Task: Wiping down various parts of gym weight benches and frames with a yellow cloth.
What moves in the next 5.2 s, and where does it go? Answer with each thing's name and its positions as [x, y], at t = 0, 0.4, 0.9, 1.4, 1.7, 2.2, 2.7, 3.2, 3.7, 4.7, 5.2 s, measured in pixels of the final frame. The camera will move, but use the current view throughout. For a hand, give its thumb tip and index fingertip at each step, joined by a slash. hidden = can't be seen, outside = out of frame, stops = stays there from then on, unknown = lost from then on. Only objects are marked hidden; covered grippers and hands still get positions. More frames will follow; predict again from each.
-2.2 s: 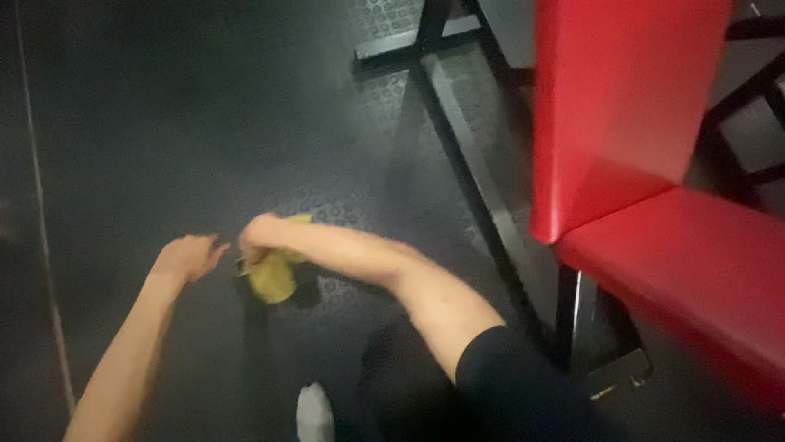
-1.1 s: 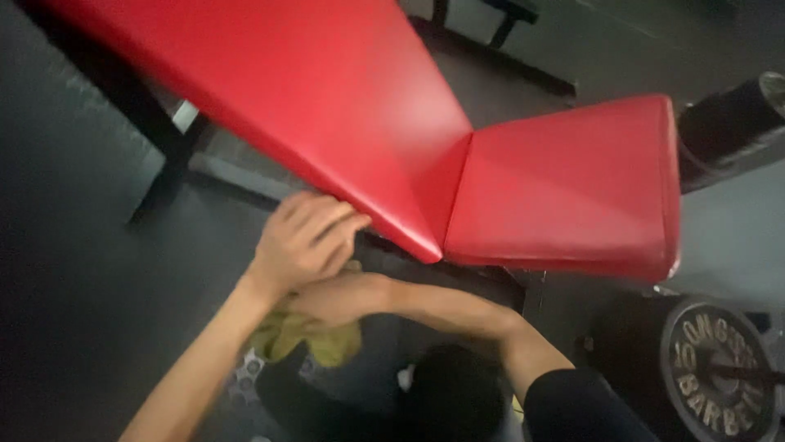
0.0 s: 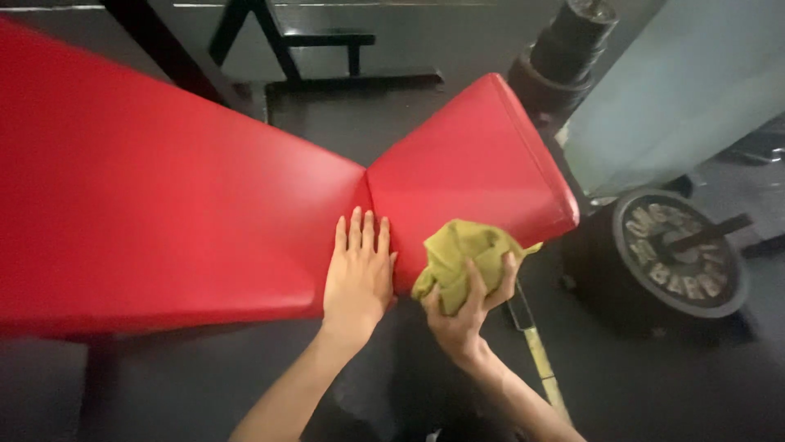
yellow cloth: [469, 263] [432, 267] [542, 259] [449, 313] [543, 307] [467, 299] [445, 302] [461, 269] [542, 247] [433, 160] [511, 167]
left hand: [397, 254]/[385, 221] [381, 251]/[381, 212] [401, 259]/[402, 219] [394, 279]/[402, 236] [369, 290]/[386, 249] [378, 279]/[397, 234] [375, 280]/[399, 240] [389, 250]/[411, 211] [384, 251]/[398, 213] [345, 270]/[358, 233] [348, 266]/[361, 232]
right hand: [436, 284]/[466, 260] [398, 284]/[423, 268] [508, 245]/[537, 229] [383, 330]/[396, 297] [500, 279]/[523, 277] [398, 303]/[406, 285] [384, 304]/[386, 287] [406, 278]/[404, 260] [470, 223]/[499, 187] [400, 157]/[411, 150] [495, 149]/[511, 121]

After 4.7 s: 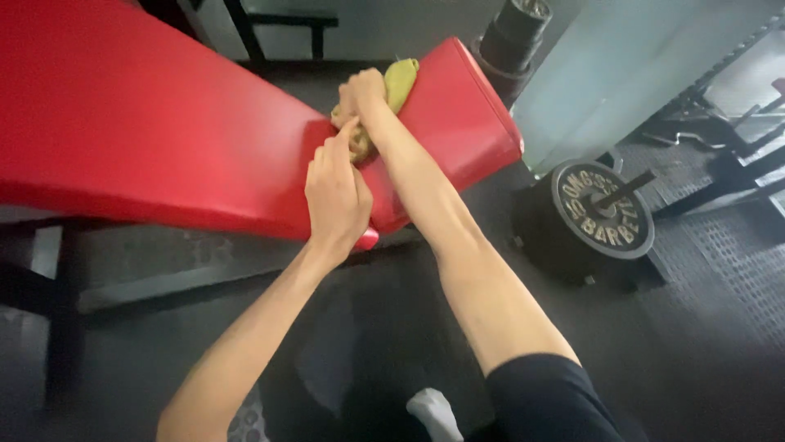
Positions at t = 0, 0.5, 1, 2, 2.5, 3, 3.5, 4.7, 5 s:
yellow cloth: [378, 104] [449, 72] [493, 136] [423, 112] [420, 95] [400, 133] [382, 171] [400, 175] [401, 176]
left hand: [352, 169]/[355, 125] [351, 174]/[356, 121] [348, 169]/[349, 110] [332, 159]/[342, 90] [348, 135]/[335, 88] [320, 115]/[344, 97] [377, 127]/[350, 77] [398, 132]/[368, 129] [392, 121]/[381, 110]
right hand: [348, 110]/[355, 103] [431, 61]/[436, 31] [426, 147]/[430, 104] [369, 127]/[366, 119] [364, 106]/[360, 72] [411, 80]/[398, 45] [398, 114]/[381, 76] [394, 126]/[396, 121] [388, 201]/[390, 96]

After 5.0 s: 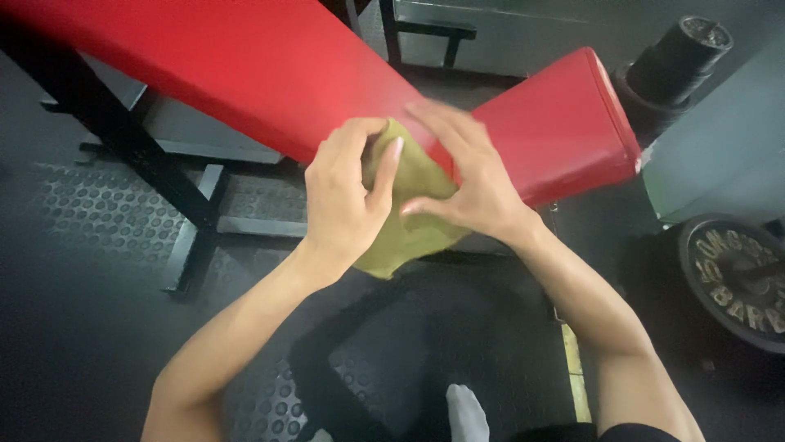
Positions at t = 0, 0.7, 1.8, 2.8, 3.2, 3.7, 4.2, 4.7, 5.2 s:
yellow cloth: [407, 203] [402, 214] [406, 223] [392, 122] [403, 91] [427, 167] [383, 171] [379, 121] [454, 201]
left hand: [401, 144]/[392, 130] [396, 143]/[380, 119] [347, 150]/[357, 119] [331, 141]/[325, 107] [313, 129]/[303, 103] [306, 128]/[295, 104] [297, 134]/[288, 112] [298, 136]/[303, 117] [289, 122]/[292, 99]
right hand: [395, 224]/[408, 110] [428, 189]/[438, 208] [350, 239]/[372, 165] [354, 96]/[351, 73] [383, 66]/[389, 44] [414, 172]/[396, 137] [337, 154]/[329, 119] [352, 103]/[347, 88] [420, 197]/[419, 214]

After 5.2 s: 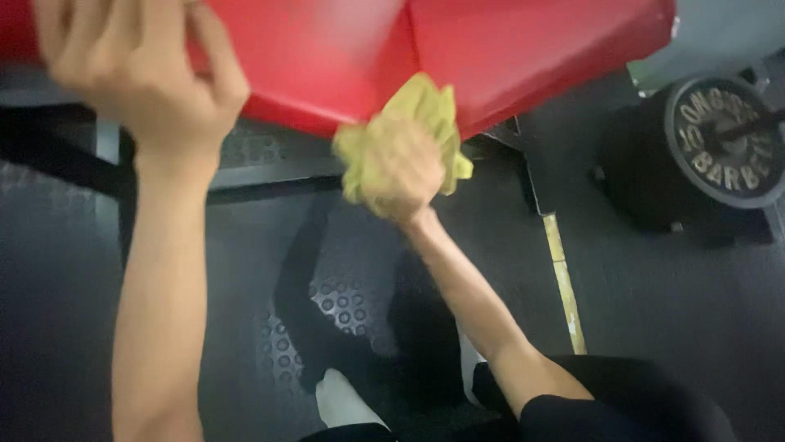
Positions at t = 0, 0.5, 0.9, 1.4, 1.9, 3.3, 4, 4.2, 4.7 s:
yellow cloth: [405, 145] [426, 178] [398, 180] [413, 165] [471, 152] [465, 157] [383, 149] [385, 156] [422, 166]
left hand: outside [219, 116]/[233, 108] [200, 139]/[218, 117] [176, 149]/[196, 135] [356, 17]/outside [239, 220]/[241, 211] [173, 217]/[170, 205] [199, 202]/[199, 199] [143, 158]/[150, 151]
right hand: [368, 132]/[363, 152] [385, 116]/[387, 112] [380, 142]/[414, 124] [389, 160]/[390, 153] [446, 127]/[450, 122] [446, 155]/[455, 127] [357, 151]/[360, 118] [371, 161]/[362, 133] [401, 169]/[399, 138]

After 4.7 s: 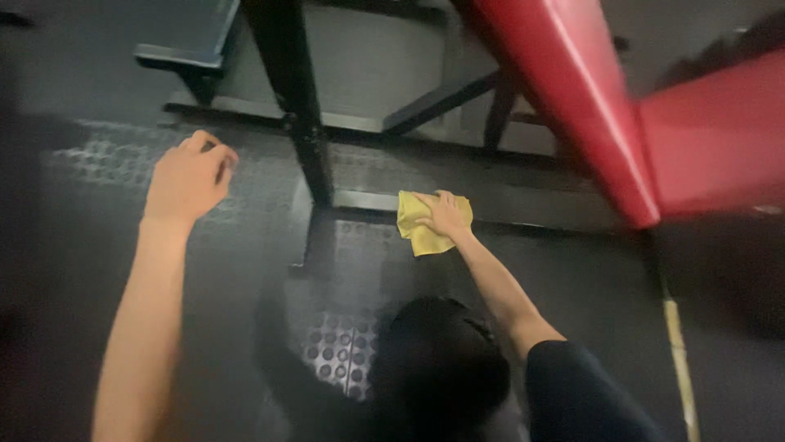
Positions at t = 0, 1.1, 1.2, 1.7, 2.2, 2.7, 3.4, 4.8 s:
yellow cloth: [433, 221] [381, 155] [380, 149] [506, 206] [415, 200] outside [218, 23] [292, 160]
left hand: [224, 169]/[228, 164] [260, 127]/[258, 119] [254, 141]/[252, 134] [274, 118]/[232, 60] [306, 109]/[264, 67] [297, 112]/[265, 59] [200, 107]/[129, 39] [279, 168]/[263, 129]
right hand: [414, 220]/[416, 194] [360, 132]/[364, 121] [357, 132]/[359, 116] [500, 193]/[504, 204] [385, 193]/[401, 178] outside [211, 44]/outside [288, 184]/[314, 139]

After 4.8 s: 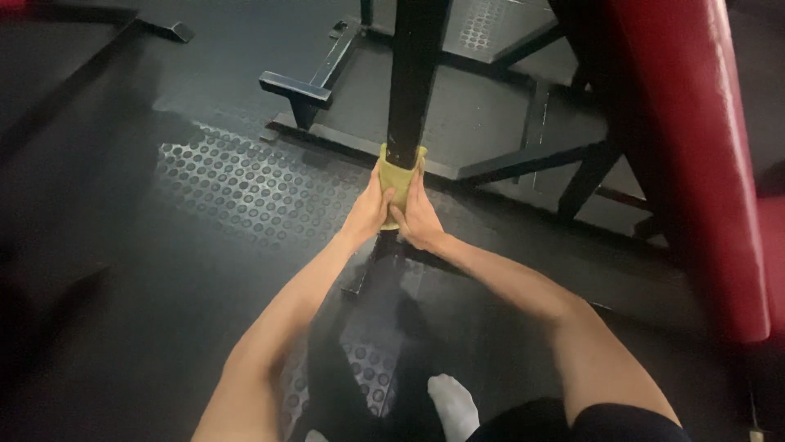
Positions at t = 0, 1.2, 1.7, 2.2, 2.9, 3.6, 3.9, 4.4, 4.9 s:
yellow cloth: [399, 184] [381, 204] [397, 167] [401, 145] [396, 199] [389, 230] [416, 252] [413, 262] [398, 272]
left hand: [392, 189]/[380, 158] [371, 203]/[369, 179] [391, 169]/[379, 140] [390, 160]/[383, 132] [400, 200]/[386, 181] [378, 212]/[370, 209] [381, 186]/[372, 188] [373, 202]/[370, 207] [367, 205]/[361, 214]
right hand: [390, 206]/[415, 168] [376, 223]/[392, 189] [387, 195]/[418, 150] [398, 173]/[420, 136] [398, 209]/[409, 184] [388, 232]/[372, 202] [402, 270]/[393, 247] [395, 285]/[384, 259] [388, 276]/[370, 259]

